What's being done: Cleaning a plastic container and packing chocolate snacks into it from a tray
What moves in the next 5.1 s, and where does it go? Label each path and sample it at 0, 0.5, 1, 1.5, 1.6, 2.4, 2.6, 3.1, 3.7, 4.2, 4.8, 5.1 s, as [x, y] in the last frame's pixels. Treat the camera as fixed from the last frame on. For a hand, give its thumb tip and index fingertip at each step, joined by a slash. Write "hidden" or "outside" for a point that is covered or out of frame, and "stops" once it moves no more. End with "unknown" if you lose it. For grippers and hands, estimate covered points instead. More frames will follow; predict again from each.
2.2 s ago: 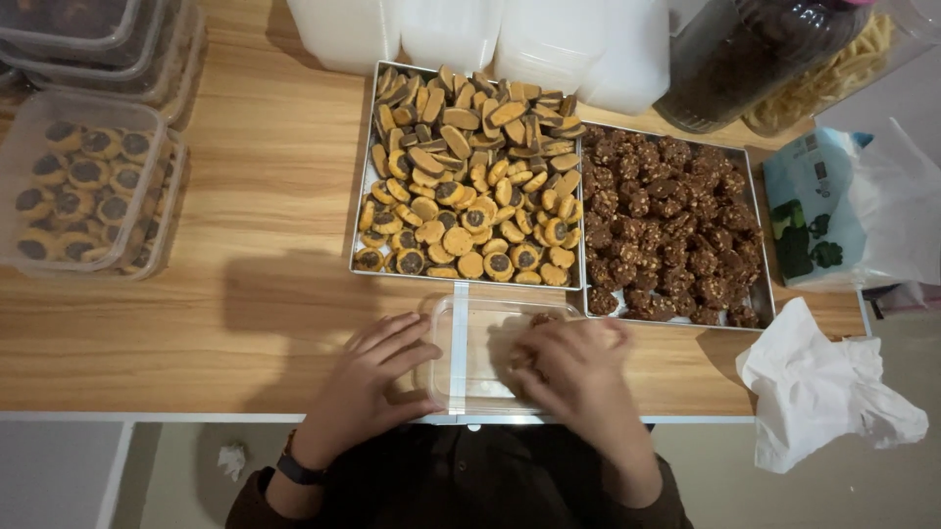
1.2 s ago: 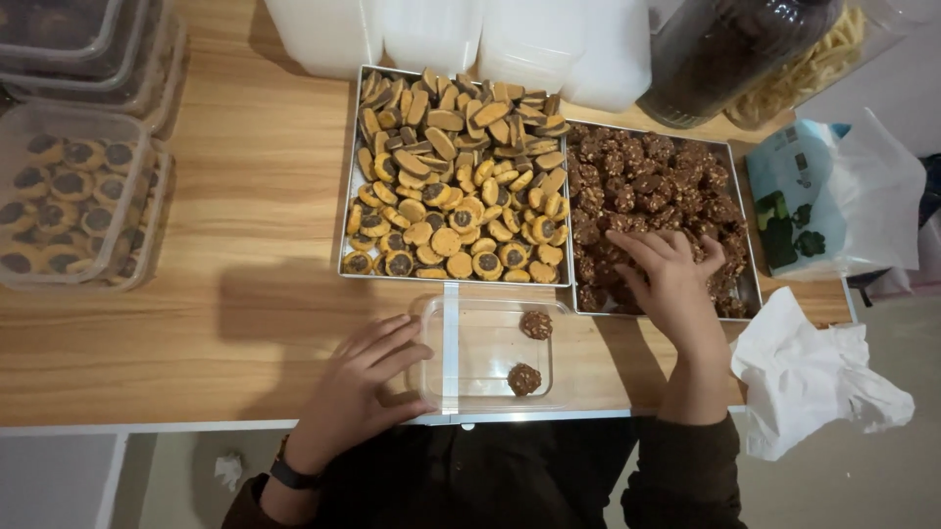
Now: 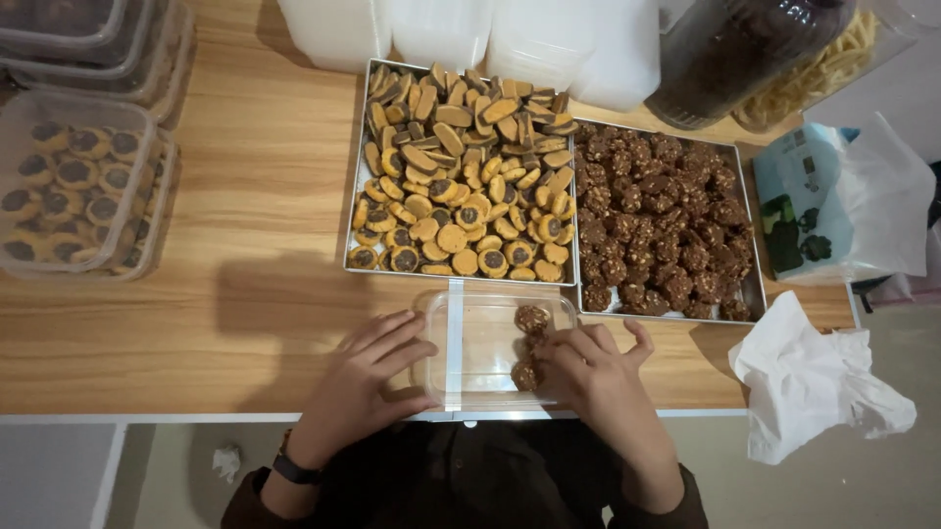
chocolate nut cluster: [532, 319] [532, 319] [529, 318] [532, 324] [532, 325] [500, 320] [471, 332] stops
chocolate nut cluster: [525, 375] [538, 387] [545, 378] stops
chocolate nut cluster: hidden hidden hidden hidden hidden hidden hidden hidden [706, 273] [659, 259] [551, 316] [540, 321]
right hand: [549, 382]/[535, 354] [530, 392]/[527, 386] [566, 352]/[526, 325] [574, 346]/[531, 328] [570, 351]/[532, 328] [500, 365]/[506, 319] [507, 364]/[501, 333] [699, 291]/[698, 279] [686, 269]/[696, 248] [647, 258]/[658, 253] [554, 326]/[559, 311] [552, 326]/[564, 324]

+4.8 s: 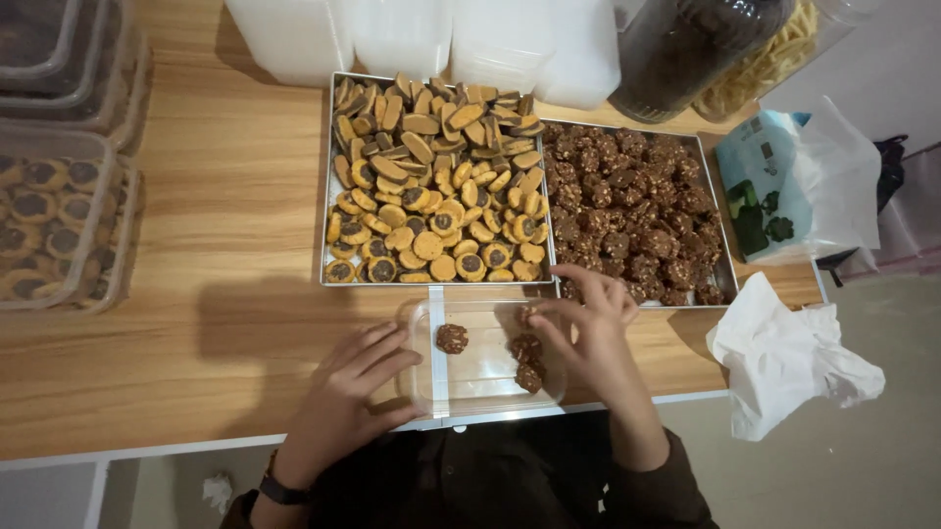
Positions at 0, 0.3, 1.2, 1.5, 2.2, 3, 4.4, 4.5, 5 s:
right hand: [533, 326]/[537, 310] [531, 326]/[542, 323] [529, 388]/[510, 368] [549, 380]/[528, 371] [534, 389]/[521, 389] [449, 345]/[443, 333] [662, 262]/[669, 236] [656, 264]/[665, 236] [650, 252]/[661, 227]

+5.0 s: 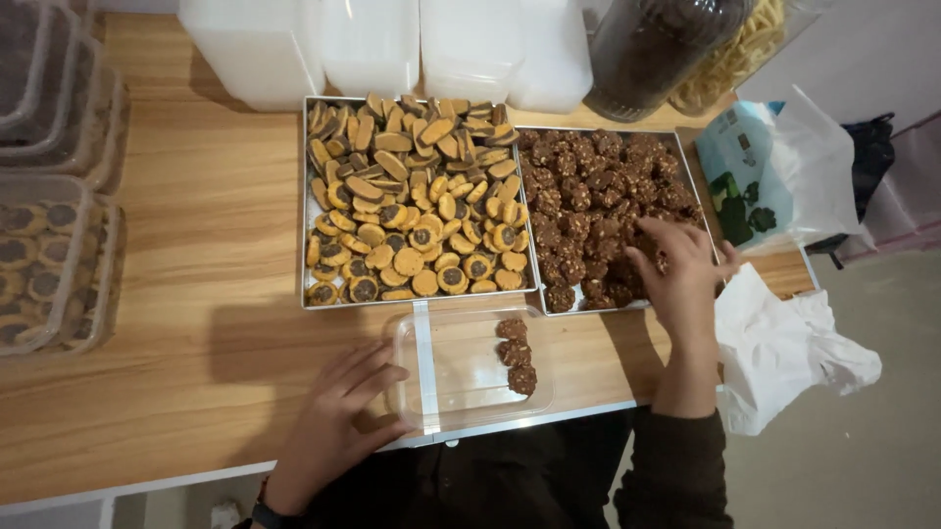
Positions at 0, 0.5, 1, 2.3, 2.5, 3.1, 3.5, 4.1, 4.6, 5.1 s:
chocolate nut cluster: hidden [633, 273] [622, 274] [494, 380] [470, 379] [465, 370] [472, 348] [474, 336] stops
right hand: [630, 253]/[638, 228] [617, 283]/[631, 261] [614, 286]/[627, 264] [492, 400]/[494, 375] [466, 400]/[468, 375] [478, 410]/[468, 380] [481, 412]/[474, 360] [482, 403]/[487, 345] [524, 395]/[520, 342] [628, 265]/[633, 240]

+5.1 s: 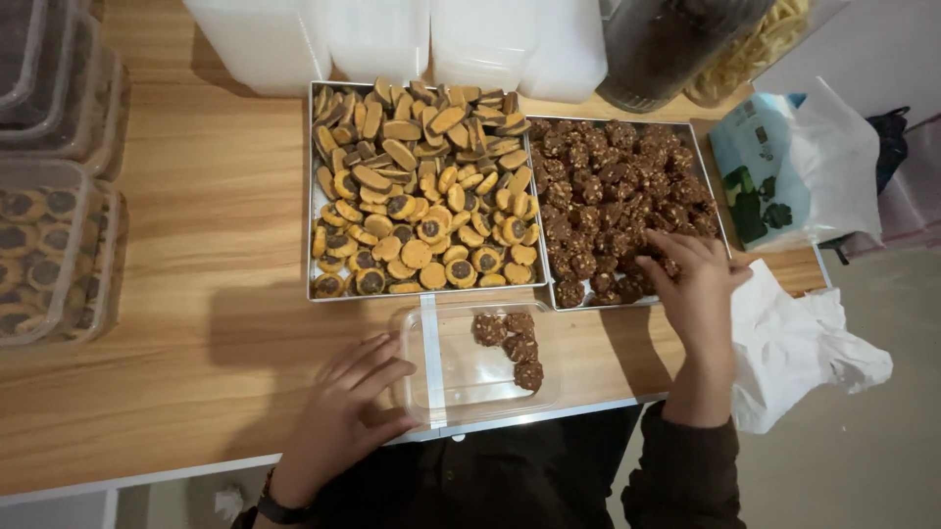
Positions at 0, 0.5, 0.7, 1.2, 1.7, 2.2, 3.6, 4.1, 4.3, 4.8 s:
chocolate nut cluster: [653, 254] [638, 252] [636, 254] [516, 357] [490, 368] [488, 378] [546, 340] [678, 286] stops
left hand: [419, 422]/[412, 370] [423, 424]/[416, 370] [422, 422]/[416, 372] [422, 420]/[414, 369] [423, 424]/[415, 370] [422, 425]/[414, 373] [422, 429]/[413, 372] [516, 440]/[486, 358] [523, 421]/[484, 350] [525, 410]/[503, 346]
right hand: [642, 260]/[648, 234] [625, 259]/[630, 230] [626, 259]/[632, 233] [517, 374]/[511, 344] [487, 380]/[488, 358] [488, 386]/[483, 366] [544, 362]/[547, 335] [671, 290]/[696, 281] [665, 292]/[687, 282] [664, 296]/[685, 285]

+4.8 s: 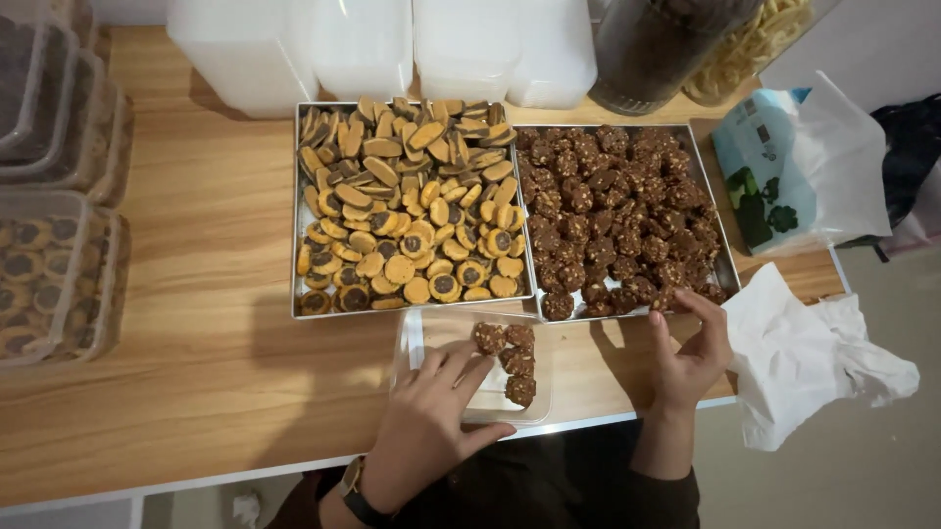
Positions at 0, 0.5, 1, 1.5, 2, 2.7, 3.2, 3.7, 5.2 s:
chocolate nut cluster: [666, 300] [699, 309] [752, 321] [676, 279] [712, 293] [716, 285] [718, 283] [719, 273] hidden
left hand: [512, 427]/[491, 361] [513, 427]/[502, 371] [432, 436]/[410, 394] [310, 376]/[288, 365] [312, 397]/[286, 366] [330, 379]/[304, 359] stops
right hand: [658, 308]/[680, 296] [695, 318]/[720, 307] [737, 328]/[765, 318] [672, 291]/[683, 273] [739, 290]/[733, 283] [703, 287]/[719, 287] [716, 284]/[725, 277] [724, 261]/[733, 256] [595, 294]/[620, 283]

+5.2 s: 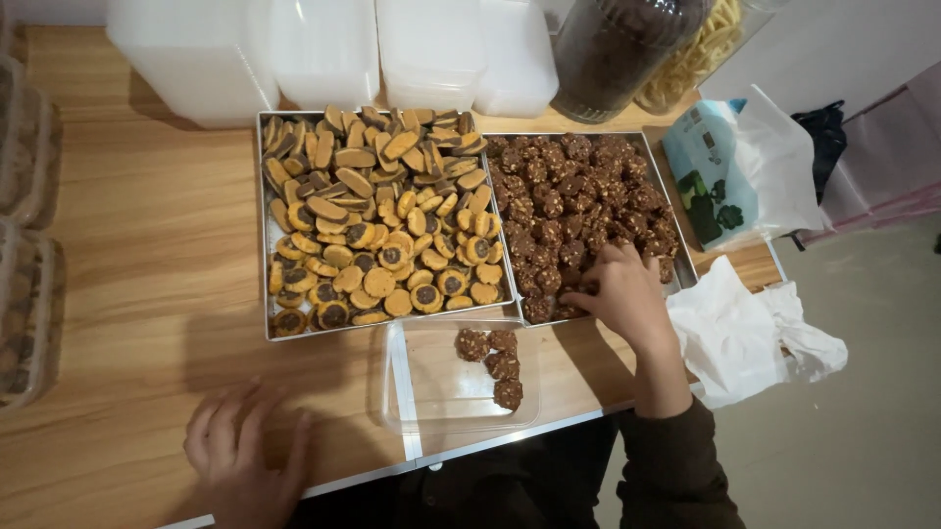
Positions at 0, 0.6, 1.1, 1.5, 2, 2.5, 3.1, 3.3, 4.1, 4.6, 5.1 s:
chocolate nut cluster: [573, 294] [584, 277] [469, 378] [467, 380] [480, 380] [469, 378] stops
chocolate nut cluster: hidden hidden hidden hidden hidden hidden hidden hidden [624, 253] [625, 251] [488, 391]
left hand: [304, 411]/[276, 391] [305, 413]/[279, 395] [304, 416]/[278, 394] [303, 415]/[280, 395] [304, 415]/[279, 395] [302, 416]/[286, 398] [407, 468]/[387, 408] [415, 457]/[384, 436] [404, 439]/[397, 379] stops
right hand: [565, 299]/[586, 287] [582, 284]/[586, 272] [477, 395]/[465, 372] [473, 392]/[453, 364] [468, 396]/[473, 367] [458, 400]/[437, 371] [460, 394]/[446, 369] [457, 393]/[443, 368] [638, 265]/[636, 241] [621, 267]/[630, 240] [498, 404]/[485, 380]

